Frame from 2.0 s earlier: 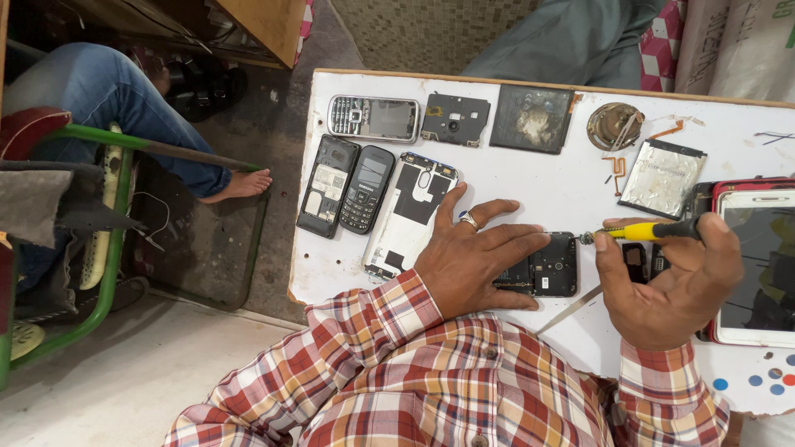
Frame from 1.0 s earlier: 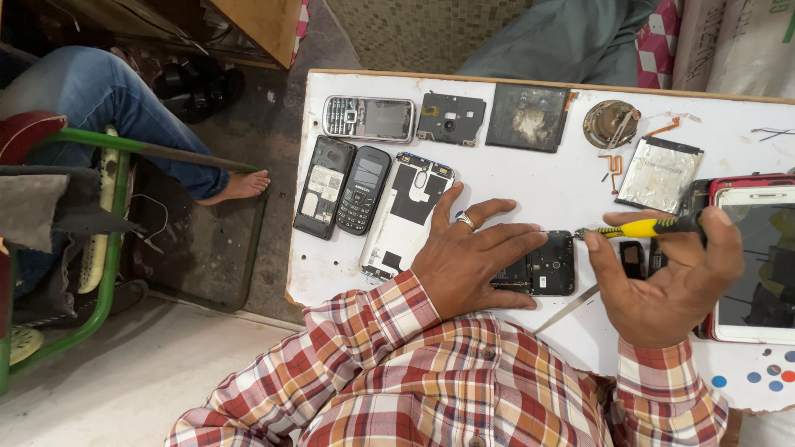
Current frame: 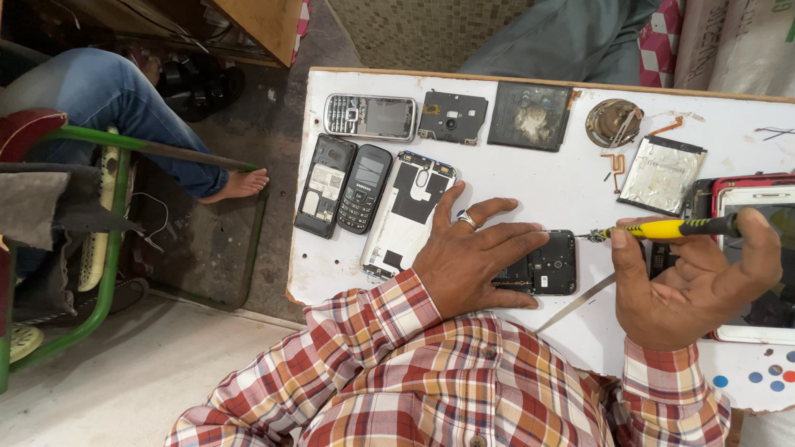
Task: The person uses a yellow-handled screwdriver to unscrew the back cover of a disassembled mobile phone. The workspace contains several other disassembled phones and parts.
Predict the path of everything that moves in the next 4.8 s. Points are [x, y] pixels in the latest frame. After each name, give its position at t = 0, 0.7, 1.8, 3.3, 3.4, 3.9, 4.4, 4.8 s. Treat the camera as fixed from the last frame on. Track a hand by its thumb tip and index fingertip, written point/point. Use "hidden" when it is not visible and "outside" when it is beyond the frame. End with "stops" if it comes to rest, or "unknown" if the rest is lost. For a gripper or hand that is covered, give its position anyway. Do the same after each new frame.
yellow and black screwdriver: [660, 230] [661, 230] [649, 232] [644, 223] [642, 224] [634, 227] [608, 249] [607, 249]
left hand: [533, 313]/[542, 239] [535, 313]/[544, 239] [547, 280]/[544, 273] [534, 300]/[535, 229] stops
right hand: [626, 235]/[731, 219] [628, 238]/[737, 219] [617, 243]/[722, 205] [614, 235]/[709, 204] [614, 234]/[709, 204] [609, 237]/[699, 210] [571, 245]/[656, 235] [578, 252]/[657, 224]

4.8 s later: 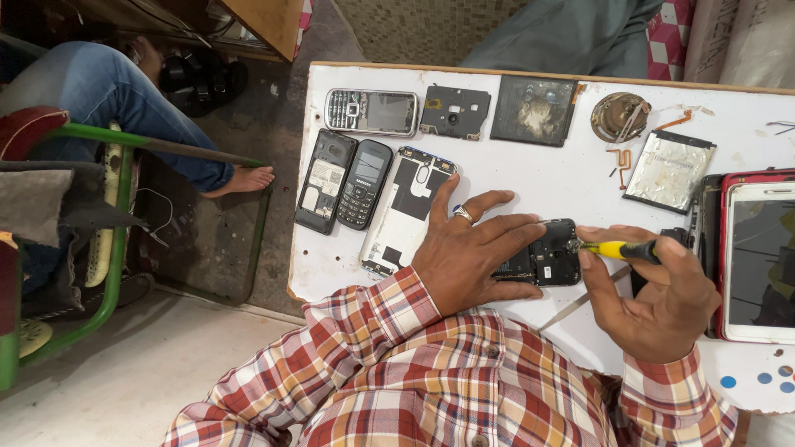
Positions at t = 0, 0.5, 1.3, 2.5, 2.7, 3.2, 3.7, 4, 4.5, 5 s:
yellow and black screwdriver: [614, 250] [626, 242] [623, 243] [629, 242] [634, 240] [632, 242] [634, 240] [628, 245] [630, 244] [652, 244]
right hand: [584, 252]/[664, 224] [593, 248]/[687, 219] [586, 250]/[685, 226] [592, 249]/[690, 220] [593, 250]/[693, 223] [588, 249]/[696, 221] [588, 248]/[691, 223] [586, 251]/[688, 226] [588, 249]/[687, 225] [610, 252]/[716, 228]

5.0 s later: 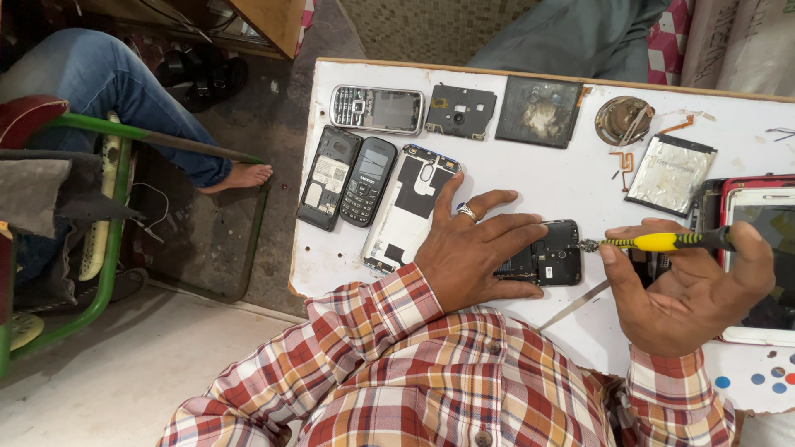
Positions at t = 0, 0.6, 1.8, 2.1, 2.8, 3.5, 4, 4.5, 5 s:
yellow and black screwdriver: [656, 242] [655, 239] [653, 237] [654, 235] [672, 232] [627, 242] [697, 233] [665, 233] [640, 247]
black smartphone with exposed battery: [517, 257] [513, 254] [513, 255] [515, 256] [520, 258] [517, 254] [520, 256] [527, 244] [526, 245]
left hand: [536, 299]/[541, 232] [552, 276]/[544, 269] [554, 280]/[543, 273] [563, 281]/[548, 275] [535, 306]/[546, 235] [552, 299]/[541, 273] [528, 314]/[550, 233] [544, 293]/[556, 204] [542, 295]/[551, 205]
right hand: [613, 250]/[720, 226] [611, 250]/[721, 218] [612, 250]/[725, 209] [610, 251]/[723, 210] [630, 246]/[745, 218] [605, 256]/[685, 204] [657, 246]/[777, 224] [635, 241]/[740, 221] [610, 245]/[706, 233]

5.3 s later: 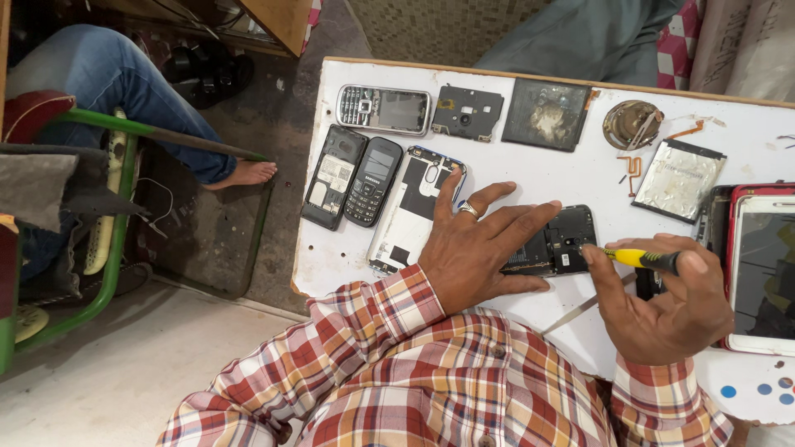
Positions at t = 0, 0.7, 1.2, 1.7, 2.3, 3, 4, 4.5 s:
yellow and black screwdriver: [631, 257] [648, 255] [645, 254] [651, 250] [641, 250] [646, 248] [651, 247] [681, 244]
right hand: [600, 255]/[687, 250] [608, 259]/[703, 247] [606, 260]/[713, 250] [606, 253]/[718, 237] [599, 251]/[702, 235] [606, 252]/[712, 227] [610, 254]/[716, 235] [630, 251]/[752, 233]

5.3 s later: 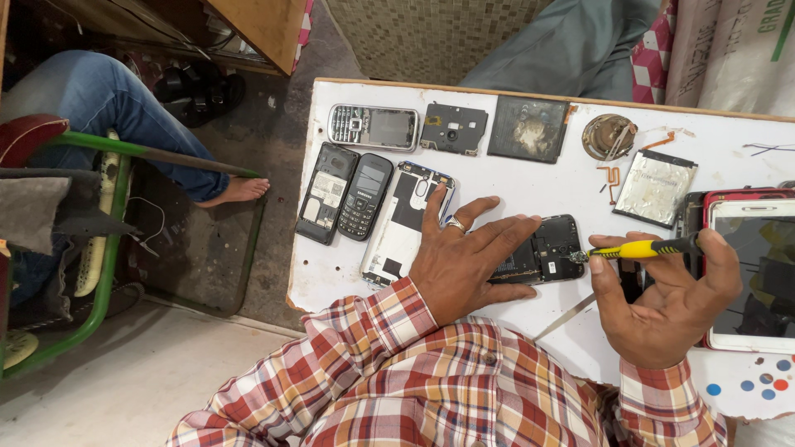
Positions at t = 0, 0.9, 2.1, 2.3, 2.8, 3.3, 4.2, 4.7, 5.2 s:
yellow and black screwdriver: [636, 250] [619, 255] [622, 264] [617, 264] [627, 255] stops
left hand: [532, 303]/[536, 220] [532, 303]/[537, 220] [531, 303]/[536, 222] [531, 304]/[540, 225] [381, 222]/[319, 151] [397, 256]/[330, 174] [350, 207]/[318, 170] [358, 209]/[319, 169] [358, 208]/[303, 163]
right hand: [602, 260]/[695, 238] [588, 260]/[677, 243] [587, 264]/[672, 254] [589, 266]/[664, 252] [600, 265]/[684, 241] [604, 262]/[692, 243] [598, 262]/[685, 240] stops

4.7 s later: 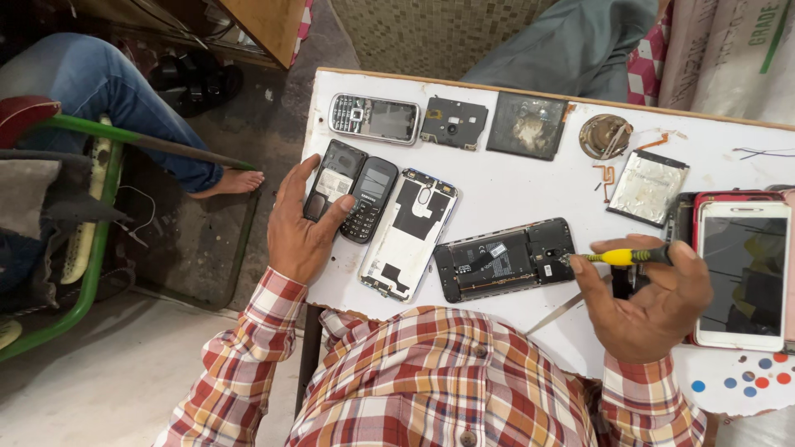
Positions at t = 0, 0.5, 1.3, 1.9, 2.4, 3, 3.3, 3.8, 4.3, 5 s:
yellow and black screwdriver: [617, 257] [621, 252] [631, 247] [645, 245] [641, 244] [625, 249] [626, 246] [628, 247] [636, 244] [637, 244]
black smartphone with exposed battery: [506, 260] [506, 260] [511, 258] [516, 249] stops
left hand: [353, 201]/[314, 159] [353, 200]/[298, 151] [498, 303]/[506, 246] [511, 299]/[510, 229] stops
right hand: [585, 260]/[676, 244] [591, 260]/[679, 239] [602, 253]/[691, 233] [612, 252]/[708, 240] [607, 249]/[707, 240] [594, 252]/[688, 243] [594, 249]/[688, 239] [592, 250]/[690, 242] [593, 249]/[693, 239] [597, 249]/[697, 235]

